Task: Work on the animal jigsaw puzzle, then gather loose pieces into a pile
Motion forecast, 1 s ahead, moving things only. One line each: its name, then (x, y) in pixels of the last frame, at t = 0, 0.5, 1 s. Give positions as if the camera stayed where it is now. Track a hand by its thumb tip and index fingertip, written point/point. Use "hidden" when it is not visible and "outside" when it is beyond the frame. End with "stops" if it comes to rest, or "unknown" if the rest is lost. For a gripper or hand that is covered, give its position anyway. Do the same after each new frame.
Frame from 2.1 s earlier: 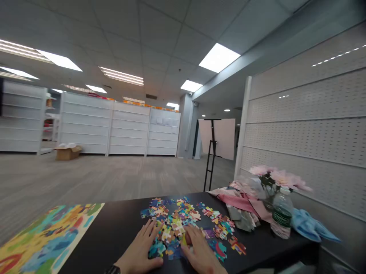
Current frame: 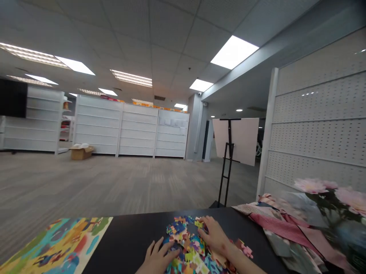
loose colorful jigsaw pieces: (192, 247) (199, 260) (199, 256)
left hand: outside/(179, 253) outside/(178, 252) (171, 273)/(177, 256)
right hand: (201, 229)/(199, 225) (167, 227)/(177, 218) (167, 226)/(172, 222)

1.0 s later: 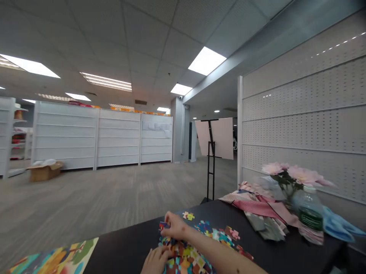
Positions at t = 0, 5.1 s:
loose colorful jigsaw pieces: (194, 250) (186, 273)
left hand: outside/(173, 256) outside
right hand: (161, 229)/(166, 224) (204, 221)/(208, 222)

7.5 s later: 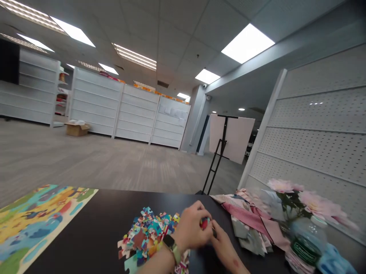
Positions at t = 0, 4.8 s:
loose colorful jigsaw pieces: (152, 240) (156, 249)
left hand: (208, 226)/(210, 222) outside
right hand: (207, 228)/(204, 228) (179, 269)/(175, 250)

